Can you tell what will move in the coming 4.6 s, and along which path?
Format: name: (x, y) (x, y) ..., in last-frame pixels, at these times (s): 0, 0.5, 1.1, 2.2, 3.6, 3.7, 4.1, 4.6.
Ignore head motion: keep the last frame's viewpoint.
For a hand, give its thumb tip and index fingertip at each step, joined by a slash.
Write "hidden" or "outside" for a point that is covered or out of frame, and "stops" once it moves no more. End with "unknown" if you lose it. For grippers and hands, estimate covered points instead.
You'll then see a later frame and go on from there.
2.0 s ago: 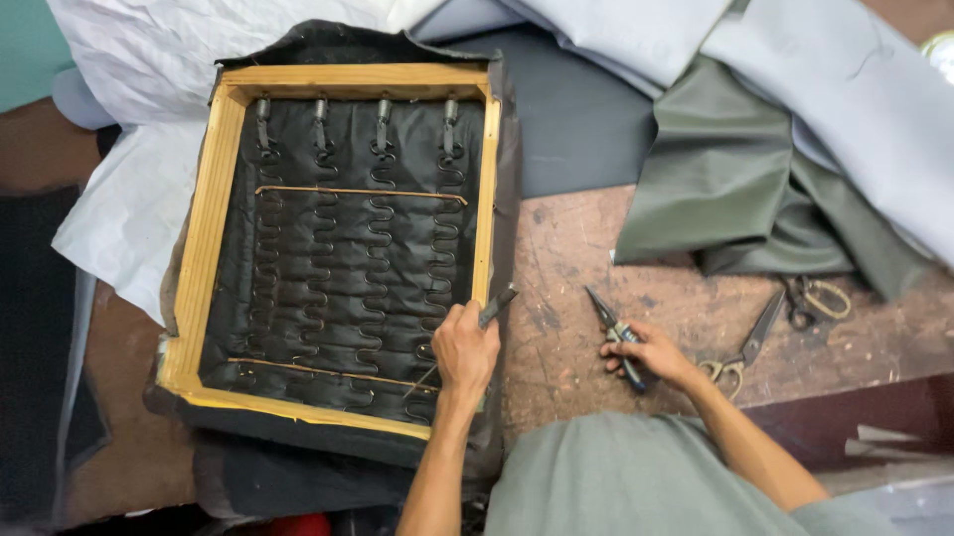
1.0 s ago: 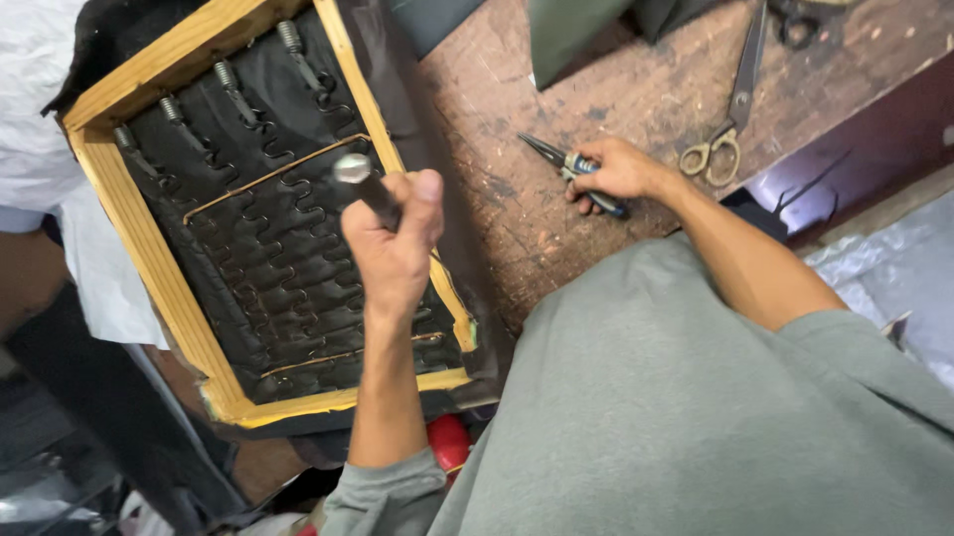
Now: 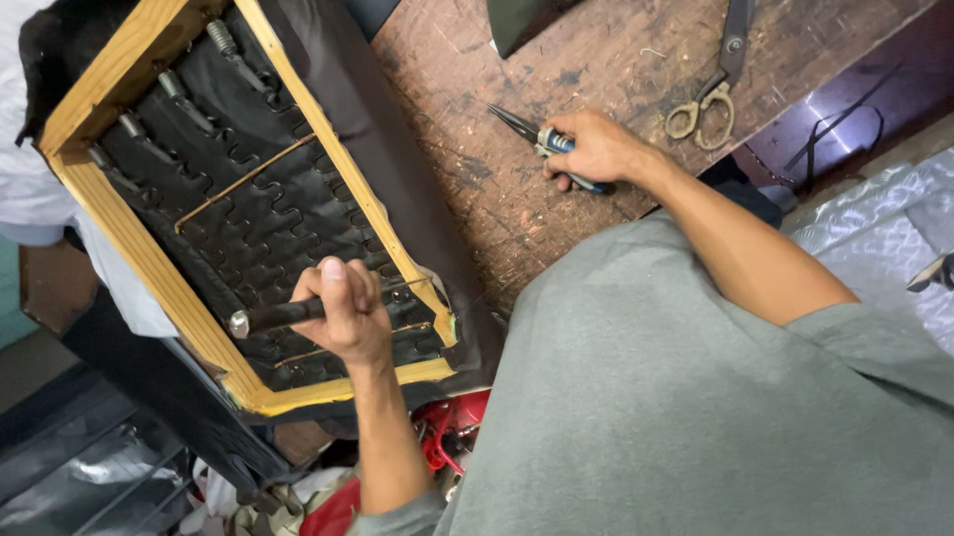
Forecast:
black-handled screwdriver: (291, 313) (255, 353) (288, 332) (405, 322) (277, 316) (264, 316) (253, 321) (269, 308)
blue-handled needle-nose pliers: (552, 143) (555, 143) (550, 141) (517, 256) (475, 231) (484, 229) (492, 227) (485, 234)
left hand: (332, 265)/(339, 305) (284, 292)/(303, 323) (319, 269)/(333, 307) (408, 280)/(392, 317) (277, 289)/(297, 305) (270, 285)/(291, 304) (259, 278)/(283, 308) (270, 248)/(297, 277)
right hand: (552, 162)/(541, 148) (550, 163)/(539, 151) (553, 163)/(537, 142) (545, 285)/(473, 200) (496, 279)/(433, 170) (499, 276)/(443, 171) (514, 271)/(455, 184) (506, 267)/(446, 193)

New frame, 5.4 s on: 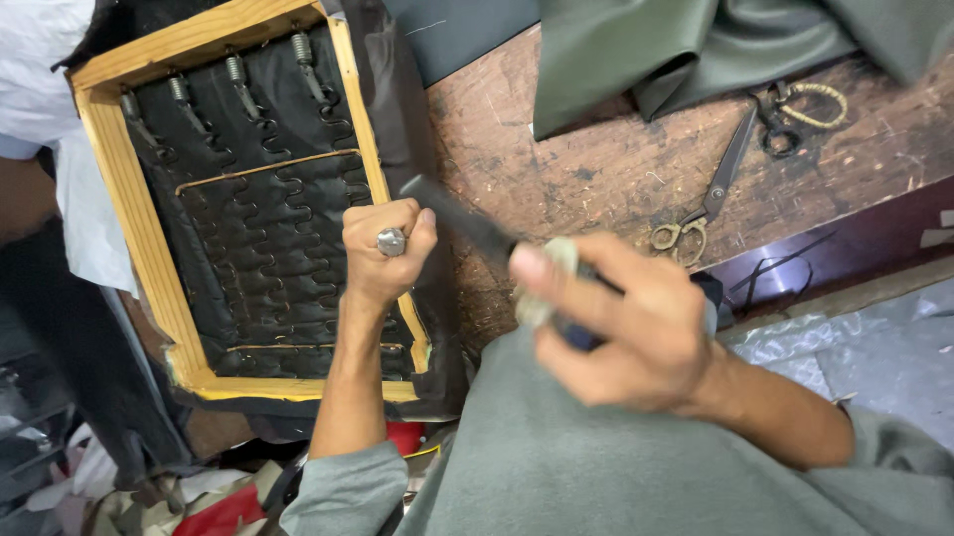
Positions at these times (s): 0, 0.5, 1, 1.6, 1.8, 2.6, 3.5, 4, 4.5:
black-handled screwdriver: (391, 241) (393, 238) (229, 283) (228, 284) (250, 296) (329, 240) (331, 250) (292, 223) (292, 226)
blue-handled needle-nose pliers: (540, 280) (415, 293) (575, 255) (597, 250) (595, 251) (552, 237) (579, 222) stops
left hand: (429, 209)/(401, 241) (431, 218)/(403, 248) (242, 235)/(252, 263) (270, 241)/(276, 275) (301, 253)/(294, 286) (387, 240)/(360, 275) (379, 248)/(366, 273) (329, 178)/(334, 223) (338, 181)/(342, 228)
right hand: (551, 311)/(530, 258) (437, 341)/(326, 315) (565, 287)/(556, 194) (584, 296)/(589, 203) (584, 295)/(588, 204) (556, 277)/(545, 197) (581, 263)/(574, 185) stops

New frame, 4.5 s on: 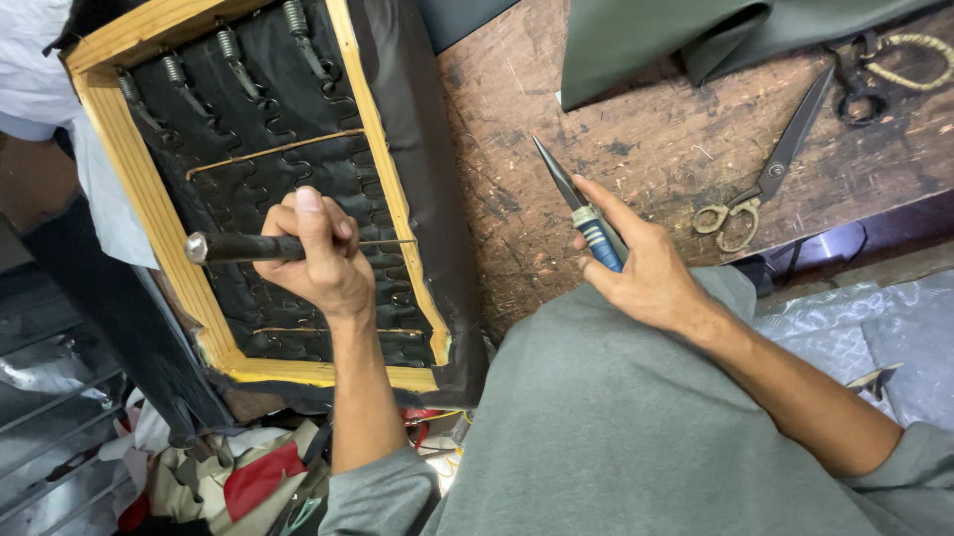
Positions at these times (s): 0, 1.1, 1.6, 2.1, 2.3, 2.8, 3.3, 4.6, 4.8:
black-handled screwdriver: (265, 247) (294, 262) (409, 308) (466, 311) (425, 288) (275, 284) (428, 314) (267, 205) (284, 209)
blue-handled needle-nose pliers: (586, 217) (582, 216) (551, 304) (541, 505) (499, 420) (559, 334) (555, 439) (596, 323) (604, 311)
left hand: (308, 194)/(320, 241) (344, 205)/(344, 252) (443, 256)/(419, 294) (486, 287)/(453, 307) (436, 278)/(428, 278) (291, 239)/(297, 259) (434, 286)/(421, 307) (279, 177)/(293, 204) (286, 179)/(300, 200)
right hand: (587, 262)/(580, 175) (587, 264)/(578, 177) (573, 342)/(527, 289) (482, 435)/(429, 424) (515, 423)/(438, 412) (562, 354)/(535, 286) (535, 426)/(506, 405) (578, 359)/(576, 252) (586, 351)/(590, 241)

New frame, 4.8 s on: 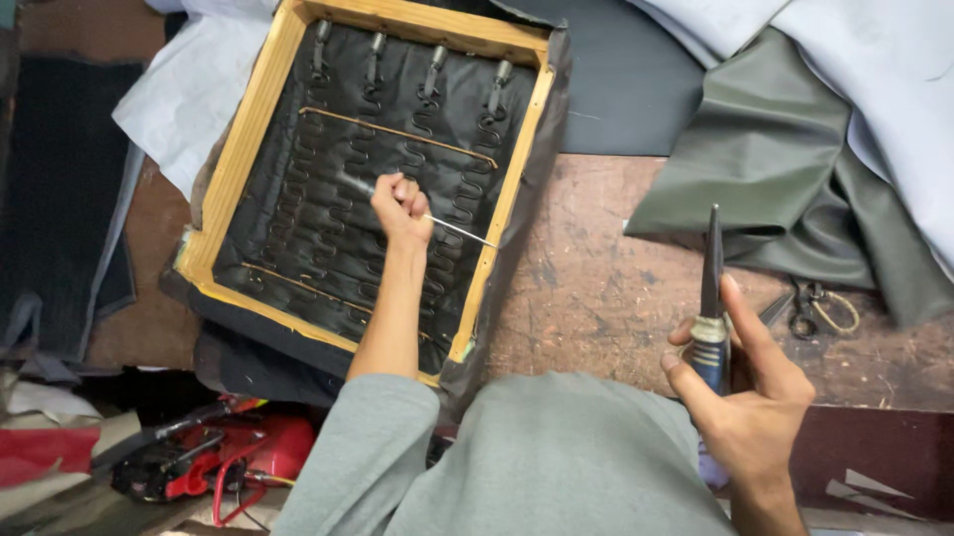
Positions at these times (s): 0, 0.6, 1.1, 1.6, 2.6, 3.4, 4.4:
black-handled screwdriver: (376, 191) (399, 211) (433, 208) (352, 193) (377, 219) (549, 290) (400, 207)
blue-handled needle-nose pliers: (710, 331) (696, 337) (672, 337) (655, 334) (678, 315) (700, 374) (669, 322)
left hand: (397, 174)/(393, 193) (400, 175)/(400, 193) (391, 168)/(403, 182) (365, 160)/(389, 188) (404, 181)/(410, 218) (567, 260)/(543, 279) (430, 199)/(433, 213)
right hand: (672, 361)/(729, 282) (661, 362)/(710, 284) (644, 375)/(680, 293) (636, 369)/(663, 290) (661, 345)/(689, 276) (646, 369)/(673, 317) (630, 342)/(663, 263)

